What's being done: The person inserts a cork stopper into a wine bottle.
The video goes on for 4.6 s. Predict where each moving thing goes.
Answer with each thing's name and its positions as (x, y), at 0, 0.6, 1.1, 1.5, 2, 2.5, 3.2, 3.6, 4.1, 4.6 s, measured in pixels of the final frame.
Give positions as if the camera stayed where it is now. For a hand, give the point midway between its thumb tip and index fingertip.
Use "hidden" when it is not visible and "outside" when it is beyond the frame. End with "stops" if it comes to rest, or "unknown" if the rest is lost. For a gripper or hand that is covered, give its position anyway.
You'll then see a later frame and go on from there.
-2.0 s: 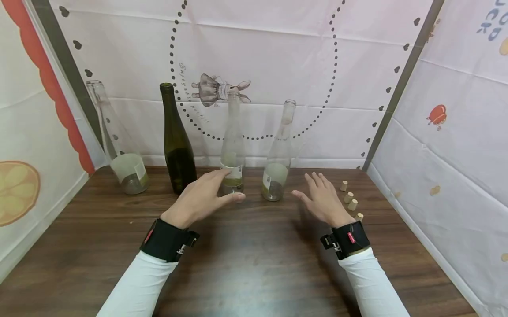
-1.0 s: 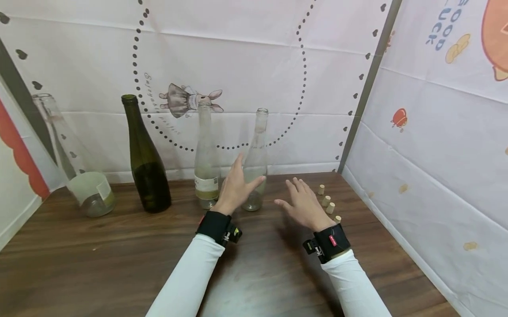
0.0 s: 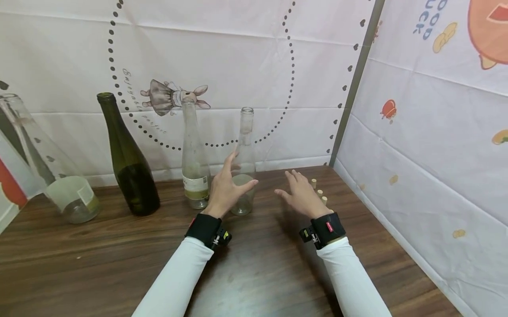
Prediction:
clear glass wine bottle: (244, 167) (235, 178) (231, 178) stops
small tan cork stopper: (329, 214) (329, 214) (329, 214) (329, 214) hidden hidden (290, 157) (276, 141) (260, 114) (243, 106)
left hand: (238, 166) (230, 180) (227, 182) stops
right hand: (272, 180) (298, 172) (312, 203) (314, 213) (316, 217) (310, 208) (273, 155) (264, 140) (248, 115) (231, 108)

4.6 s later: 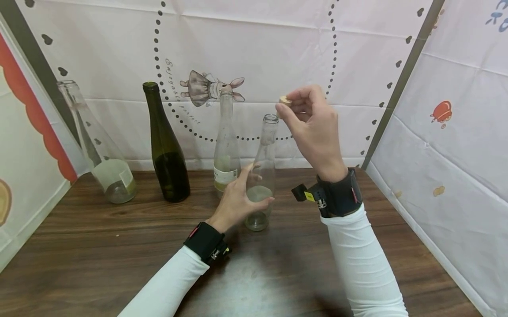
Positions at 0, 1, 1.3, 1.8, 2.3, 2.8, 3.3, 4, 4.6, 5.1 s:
small tan cork stopper: (285, 102) (274, 102) (273, 104) (272, 108) (272, 108) (272, 109) stops
right hand: (273, 104) (262, 105) (260, 107) (260, 111) stops

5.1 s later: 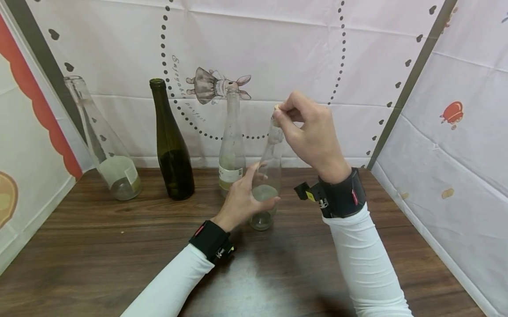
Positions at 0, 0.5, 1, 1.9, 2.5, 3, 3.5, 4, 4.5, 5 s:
left hand: (262, 179) (263, 177) (268, 165) (266, 151) stops
right hand: (269, 114) (269, 115) (270, 114) (270, 113) (263, 113) (265, 117) (266, 118) (266, 118) (265, 117) (254, 124)

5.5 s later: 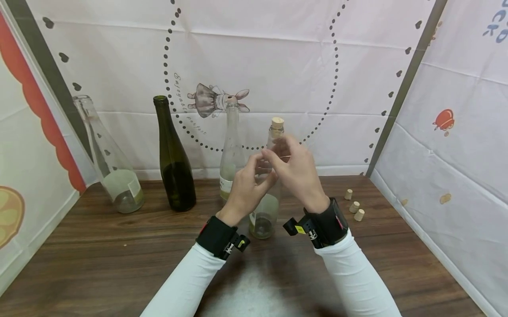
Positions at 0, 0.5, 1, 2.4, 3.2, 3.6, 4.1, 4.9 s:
clear glass wine bottle: (268, 187) (272, 182) (284, 172) (290, 165) stops
clear glass wine bottle with white and gold label: (232, 158) (232, 158) (232, 158) (232, 158) (234, 163) (236, 173) (240, 193) (239, 205)
small tan cork stopper: (277, 124) (282, 121) (297, 115) (304, 109) stops
left hand: (263, 165) (264, 166) (251, 159) (223, 144) (230, 156) (233, 169) (239, 190) (240, 206)
right hand: (258, 147) (263, 144) (277, 135) (327, 142) (346, 165) (352, 174) (355, 194) (352, 209)

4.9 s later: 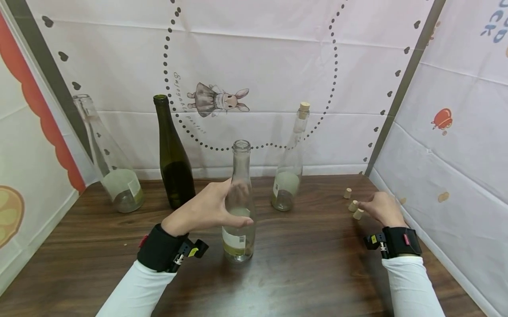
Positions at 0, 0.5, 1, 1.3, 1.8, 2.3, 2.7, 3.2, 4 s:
clear glass wine bottle with white and gold label: (240, 203) (240, 204) (239, 204) (239, 204) (240, 204) (239, 204) (240, 205) (249, 210) (260, 214)
small tan cork stopper: (358, 213) (357, 214) (356, 213) (356, 213) (358, 207) (354, 200) (348, 194) (330, 181) (312, 163)
left hand: (241, 205) (240, 207) (241, 206) (241, 207) (241, 207) (241, 206) (241, 206) (250, 212) (260, 217)
right hand: (351, 208) (346, 211) (348, 212) (349, 214) (349, 209) (345, 204) (336, 195) (317, 178) (299, 159)

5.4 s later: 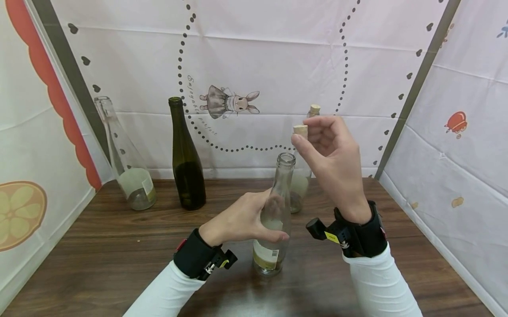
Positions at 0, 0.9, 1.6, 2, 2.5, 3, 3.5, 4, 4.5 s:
small tan cork stopper: (300, 133) (287, 142) (287, 145) (288, 148) stops
right hand: (289, 134) (276, 145) (277, 149) (278, 151) (280, 151) (280, 150) (280, 149) (280, 147) (273, 149)

